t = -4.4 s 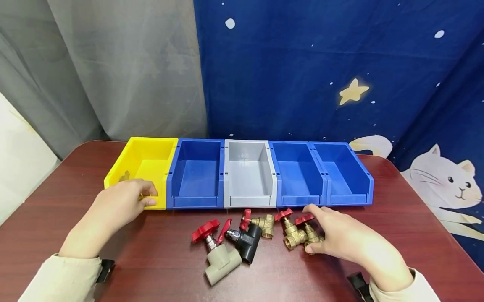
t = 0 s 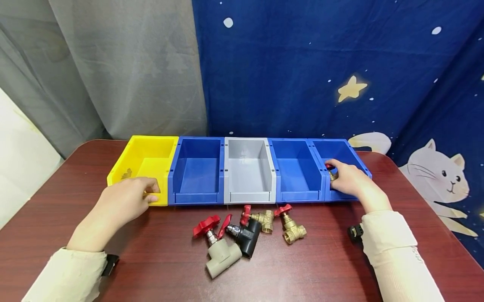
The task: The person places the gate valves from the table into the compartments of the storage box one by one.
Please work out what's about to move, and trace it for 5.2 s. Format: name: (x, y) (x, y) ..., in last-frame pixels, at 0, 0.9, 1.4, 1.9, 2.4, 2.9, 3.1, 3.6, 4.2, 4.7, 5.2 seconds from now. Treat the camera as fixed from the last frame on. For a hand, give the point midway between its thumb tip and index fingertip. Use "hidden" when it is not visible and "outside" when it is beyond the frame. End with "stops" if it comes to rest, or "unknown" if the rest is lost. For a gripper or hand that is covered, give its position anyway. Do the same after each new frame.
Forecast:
brass gate valve with red handwheel: (290, 226) (290, 226) (290, 226) (290, 226) (290, 226) (290, 226) (290, 226) (289, 224) (288, 224) (289, 224) (296, 216)
right hand: (323, 172) (327, 169) (329, 170) (317, 181) (297, 197) (283, 209) (280, 213) (275, 219) (279, 222) (280, 224) (285, 214)

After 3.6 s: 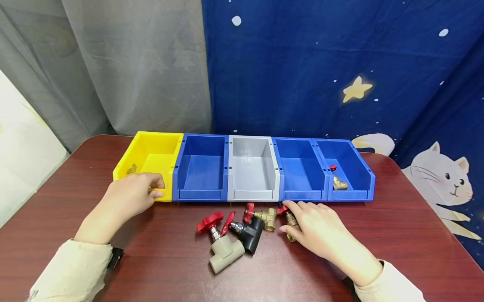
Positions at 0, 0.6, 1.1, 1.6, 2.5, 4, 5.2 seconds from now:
brass gate valve with red handwheel: (291, 222) (291, 223) (292, 223) (299, 215) (303, 175) (290, 174) (292, 180)
right hand: (278, 217) (282, 220) (283, 222) (289, 213) (293, 173) (283, 174) (289, 164)

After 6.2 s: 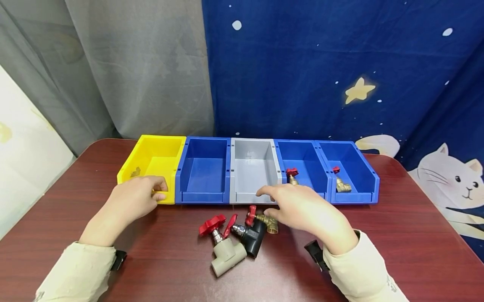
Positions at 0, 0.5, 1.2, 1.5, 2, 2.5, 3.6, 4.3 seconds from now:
brass gate valve with red handwheel: (265, 219) (261, 218) (254, 218) (254, 218) (257, 216) (263, 214) (254, 166) (243, 171)
right hand: (257, 205) (255, 219) (254, 222) (255, 222) (258, 222) (259, 217) (248, 169) (239, 175)

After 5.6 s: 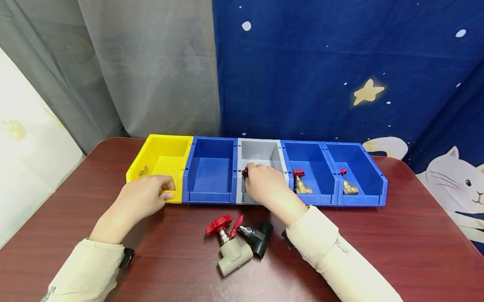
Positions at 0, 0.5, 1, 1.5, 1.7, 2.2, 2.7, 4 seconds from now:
right hand: (245, 176) (260, 180) (298, 179) (338, 185) (347, 182) (346, 191) (344, 199) (343, 198)

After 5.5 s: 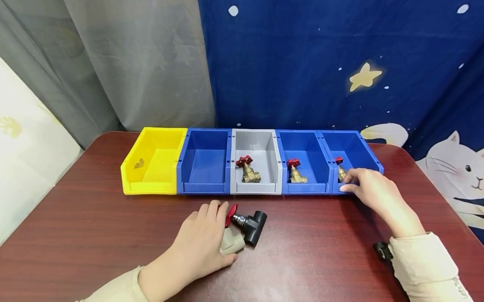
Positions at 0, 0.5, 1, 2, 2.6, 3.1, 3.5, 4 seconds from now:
gray plastic valve with red handwheel: (227, 237) (219, 237) (208, 216) (208, 170) (214, 163) (216, 165) stops
left hand: (226, 230) (220, 227) (211, 205) (210, 164) (214, 159) (217, 161) stops

